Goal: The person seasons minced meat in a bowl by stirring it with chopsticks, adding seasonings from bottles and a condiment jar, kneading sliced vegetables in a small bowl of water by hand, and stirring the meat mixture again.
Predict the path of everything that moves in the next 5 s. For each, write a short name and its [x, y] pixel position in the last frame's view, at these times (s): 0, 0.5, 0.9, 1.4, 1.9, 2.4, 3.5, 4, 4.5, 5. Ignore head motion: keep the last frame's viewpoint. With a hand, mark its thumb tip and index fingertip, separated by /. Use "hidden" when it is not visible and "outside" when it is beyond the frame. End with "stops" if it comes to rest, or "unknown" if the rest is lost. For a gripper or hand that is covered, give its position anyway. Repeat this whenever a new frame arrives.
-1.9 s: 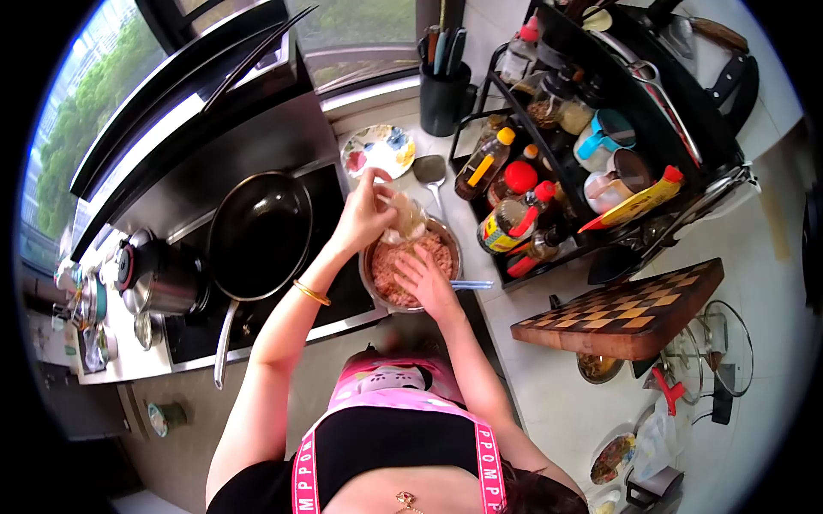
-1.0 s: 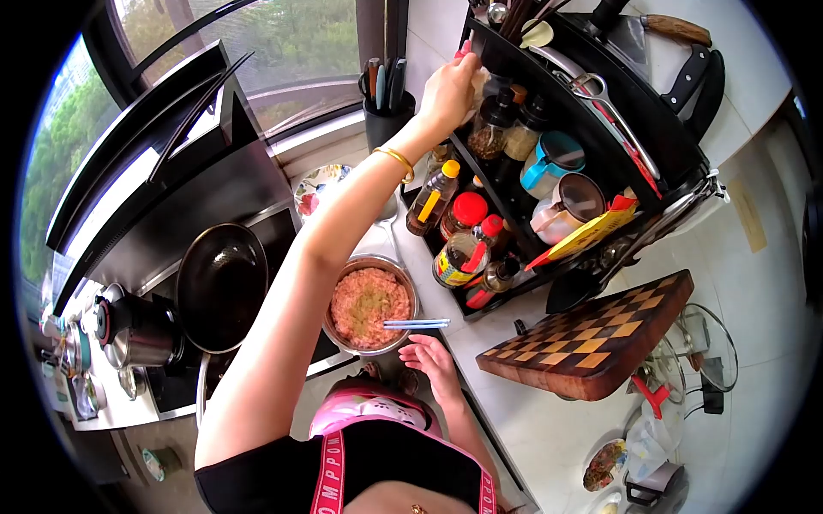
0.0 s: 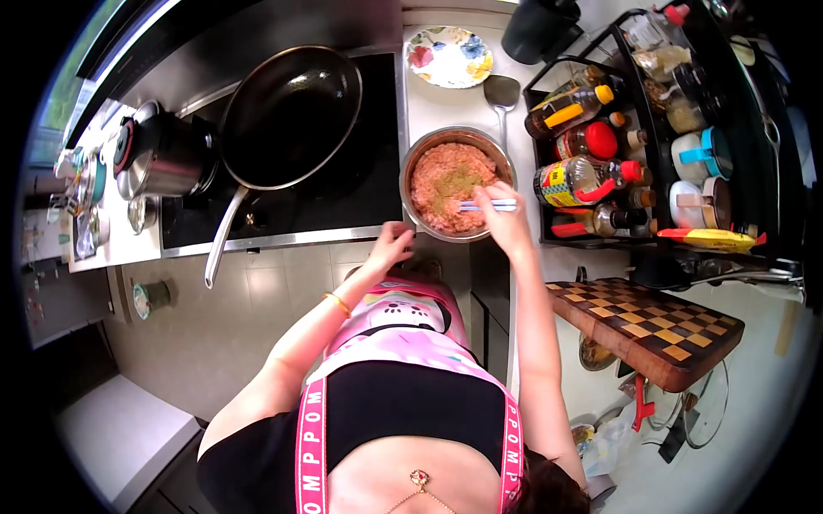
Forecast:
pair of blue chopsticks: [487, 206] [487, 214] [501, 195] [468, 223] [454, 188] [462, 178] [486, 241] [472, 236] [475, 239] [458, 230]
left hand: [409, 231]/[406, 227] [424, 222]/[428, 217] [423, 222]/[428, 216] [425, 223]/[430, 217] [423, 220]/[428, 221] [422, 220]/[426, 221] stops
right hand: [479, 193]/[479, 202] [477, 210]/[478, 208] [488, 190]/[488, 189] [462, 217]/[461, 216] [444, 184]/[444, 184] [452, 174]/[452, 173] [477, 231]/[477, 229] [461, 229]/[461, 230] [463, 230]/[462, 231] [447, 224]/[447, 223]

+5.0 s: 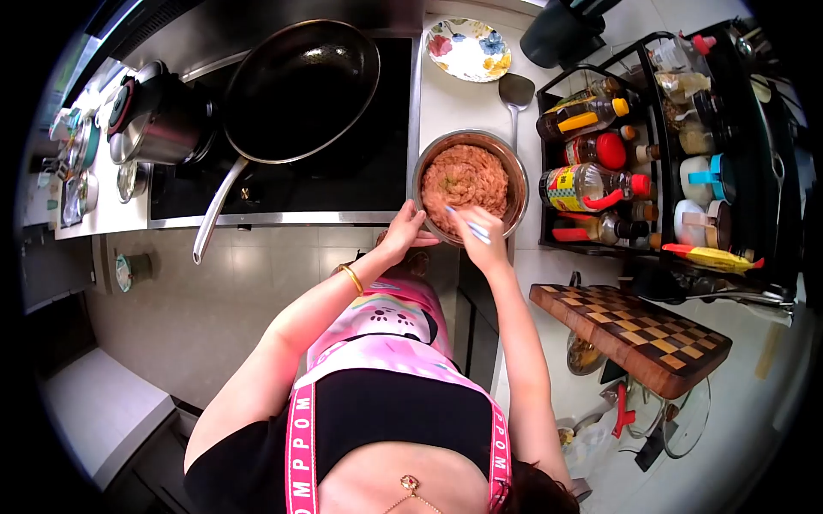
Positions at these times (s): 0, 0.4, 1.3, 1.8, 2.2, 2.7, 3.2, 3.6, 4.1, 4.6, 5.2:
pair of blue chopsticks: [468, 225] [478, 234] [474, 241] [455, 232] [492, 248] [519, 238] [519, 237] [498, 252] [498, 254] [462, 249] [451, 214]
right hand: [456, 217]/[457, 216] [469, 228]/[466, 226] [469, 233]/[465, 232] [453, 225]/[455, 221] [489, 238]/[485, 238] [506, 234]/[503, 231] [494, 232]/[490, 233] [484, 241]/[482, 240] [493, 239]/[493, 238] [458, 237]/[456, 235] [448, 203]/[446, 200]

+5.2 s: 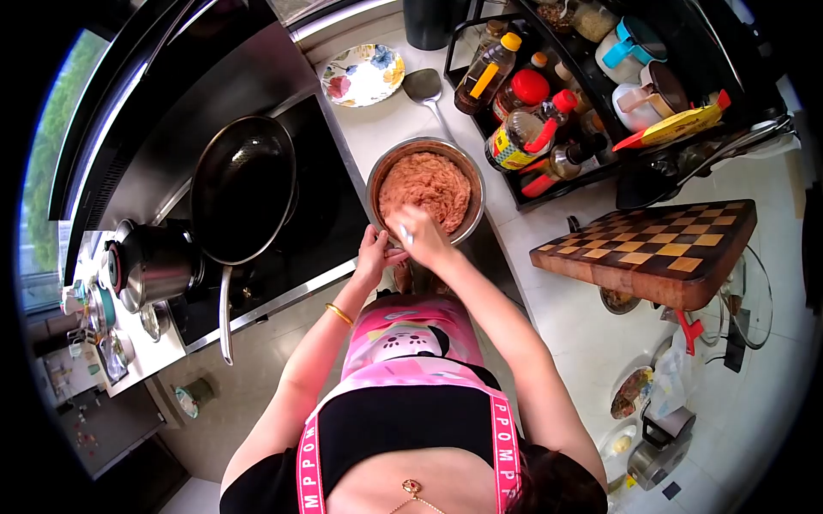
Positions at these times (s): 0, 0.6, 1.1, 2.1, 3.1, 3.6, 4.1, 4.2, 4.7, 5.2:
pair of blue chopsticks: [404, 230] [393, 251] stops
soy sauce bottle with red handle: [526, 135] [526, 135] [520, 132] [480, 279] [505, 276] [508, 276] [492, 234] [488, 232] [482, 236] [474, 239]
red bottle cap: [566, 100] [566, 100] [566, 100] [461, 182] [373, 201] [379, 248] [373, 250] [372, 251] [372, 251] hidden
left hand: [384, 230]/[384, 233] [382, 229]/[382, 238] [363, 231]/[374, 237] [414, 216]/[441, 191] [341, 222]/[340, 222] [347, 260]/[346, 259] [339, 263]/[339, 263] [338, 263]/[336, 264] [336, 265]/[336, 267] [293, 298]/[306, 304]
right hand: [392, 223]/[391, 221] [438, 231]/[428, 210] [516, 132]/[535, 132] [481, 244]/[494, 246] [476, 222]/[494, 225] [475, 222]/[493, 226] [458, 177]/[478, 182] [451, 176]/[472, 181] [439, 183]/[461, 187] [429, 191]/[450, 193]

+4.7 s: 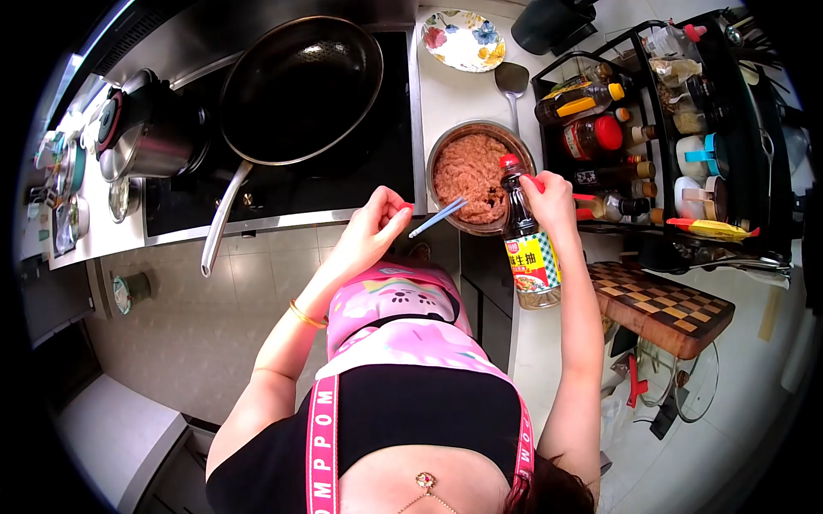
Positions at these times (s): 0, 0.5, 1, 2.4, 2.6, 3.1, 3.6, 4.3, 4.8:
soy sauce bottle with red handle: [529, 238] [523, 237] [525, 244] [533, 230] [535, 249] [579, 184] [592, 167] stops
red bottle cap: [406, 207] hidden hidden [553, 177] [566, 202] [634, 147] [638, 164] stops
left hand: [408, 211]/[400, 212] [305, 224]/[314, 235] [256, 189]/[237, 198] [582, 204]/[575, 181] [587, 235]/[611, 216] [463, 176]/[447, 187] [252, 196]/[232, 196] [257, 203]/[245, 189] [368, 222]/[364, 213]
right hand: [524, 177]/[536, 189] [511, 180]/[524, 189] [508, 188]/[521, 194] [567, 237]/[581, 237] [581, 251]/[590, 250] [624, 202]/[619, 201] [601, 175]/[604, 176] [608, 177]/[635, 181] [639, 161]/[648, 158]

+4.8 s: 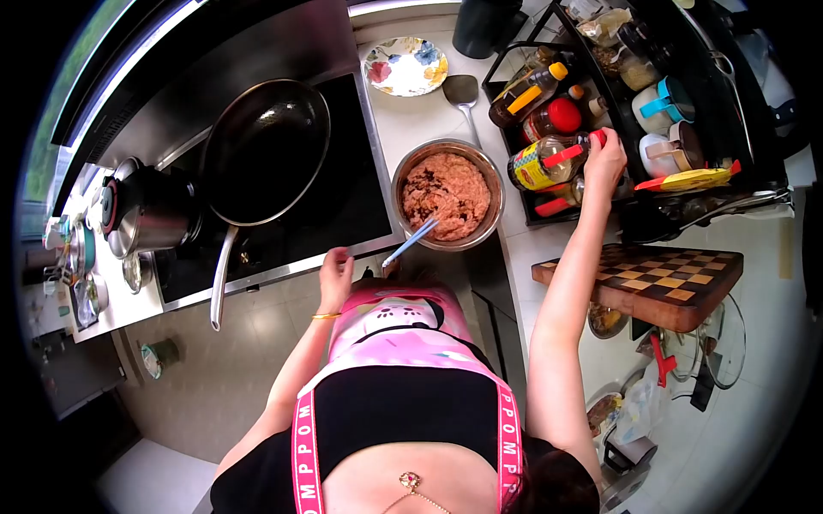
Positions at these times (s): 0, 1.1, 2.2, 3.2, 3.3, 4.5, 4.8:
pair of blue chopsticks: [409, 243] [471, 229] [257, 438] [123, 345] [124, 344] [121, 292] [117, 292]
steel bowl of minced meat: [447, 195] [450, 196] [240, 415] [124, 346] [124, 336] [122, 289] [122, 286]
left hand: [350, 260]/[345, 251] [424, 230]/[435, 230] [265, 448]/[265, 441] [133, 369]/[133, 366] [130, 358]/[131, 355] [120, 311]/[123, 305] [120, 309]/[123, 304]
right hand: [595, 134]/[603, 127] [462, 218]/[466, 220] [246, 454]/[246, 454] [115, 357]/[117, 355] [114, 353]/[116, 351] [112, 296]/[112, 294] [108, 296]/[108, 295]

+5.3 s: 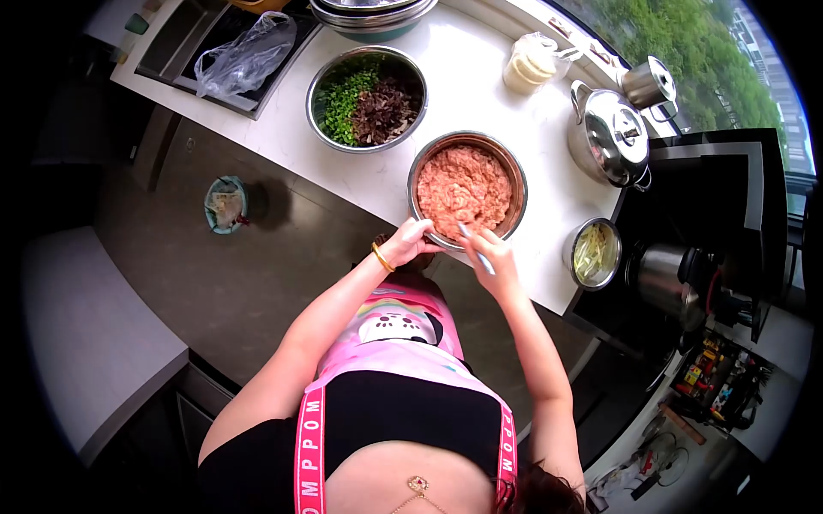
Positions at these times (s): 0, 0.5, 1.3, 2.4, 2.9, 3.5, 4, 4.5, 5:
pair of blue chopsticks: [477, 249] [490, 175] [502, 206] [536, 196] [525, 215] [495, 192] [479, 215] [485, 193] [516, 214]
right hand: [467, 240]/[469, 244] [480, 167]/[479, 169] [489, 198]/[490, 201] [531, 184]/[527, 189] [518, 200]/[514, 207] [496, 177]/[487, 180] [464, 213]/[466, 211] [483, 190]/[487, 192] [500, 221]/[502, 221]

